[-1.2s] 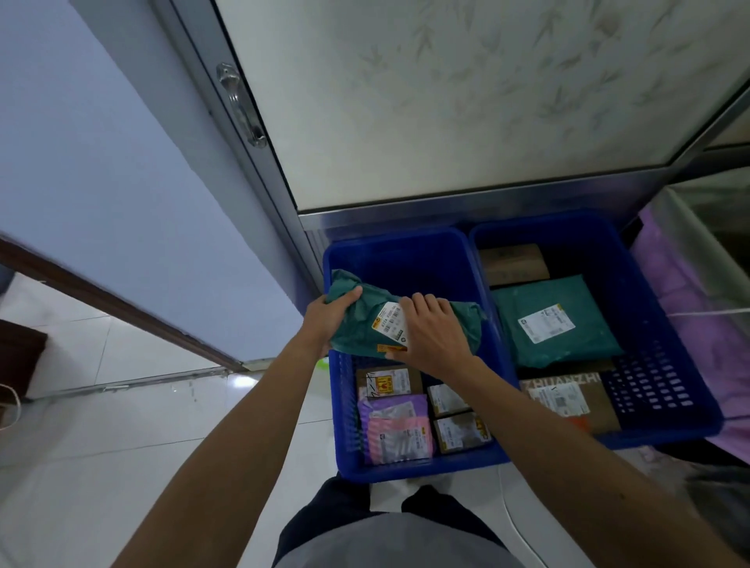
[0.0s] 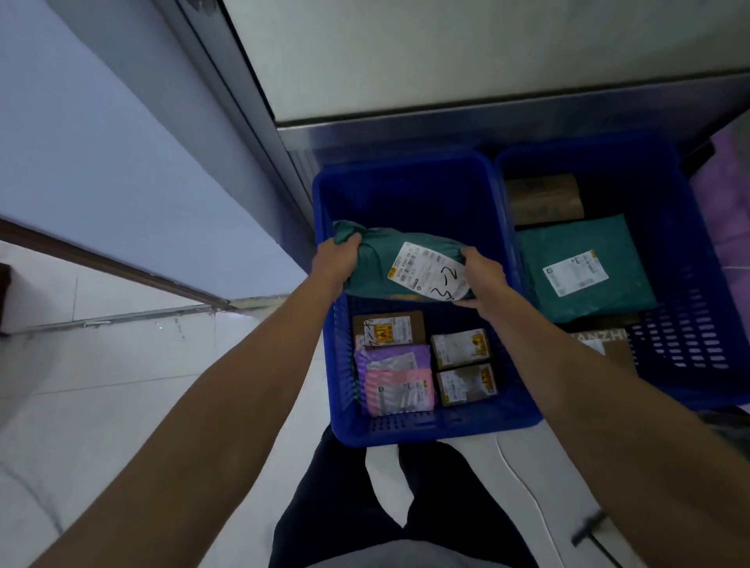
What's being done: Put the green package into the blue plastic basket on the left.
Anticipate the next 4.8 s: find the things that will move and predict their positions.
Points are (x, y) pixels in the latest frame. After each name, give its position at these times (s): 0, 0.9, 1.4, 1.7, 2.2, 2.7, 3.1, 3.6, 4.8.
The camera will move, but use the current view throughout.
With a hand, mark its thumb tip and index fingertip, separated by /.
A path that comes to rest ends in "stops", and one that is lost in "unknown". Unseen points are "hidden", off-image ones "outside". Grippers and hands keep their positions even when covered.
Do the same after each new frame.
dark teal-green mailer bag: (408, 265) (391, 298) stops
lime green mailer bag: (320, 303) (320, 303) (320, 303) (320, 303) (320, 303) (320, 303) (320, 303) (320, 303) (307, 313)
left hand: (363, 235)/(363, 248) (368, 293)/(344, 286) (369, 304)/(345, 291) (377, 317)/(367, 317) (387, 316)/(379, 305) (276, 312)/(277, 303) (183, 326)/(190, 321) (239, 327)/(243, 327) (297, 314)/(298, 309)
right hand: (462, 252)/(454, 263) (419, 295)/(417, 292) (416, 300)/(426, 293) (422, 311)/(439, 298) (429, 343)/(436, 335) (350, 340)/(358, 351) (261, 365)/(272, 372) (280, 361)/(285, 373) (325, 318)/(331, 314)

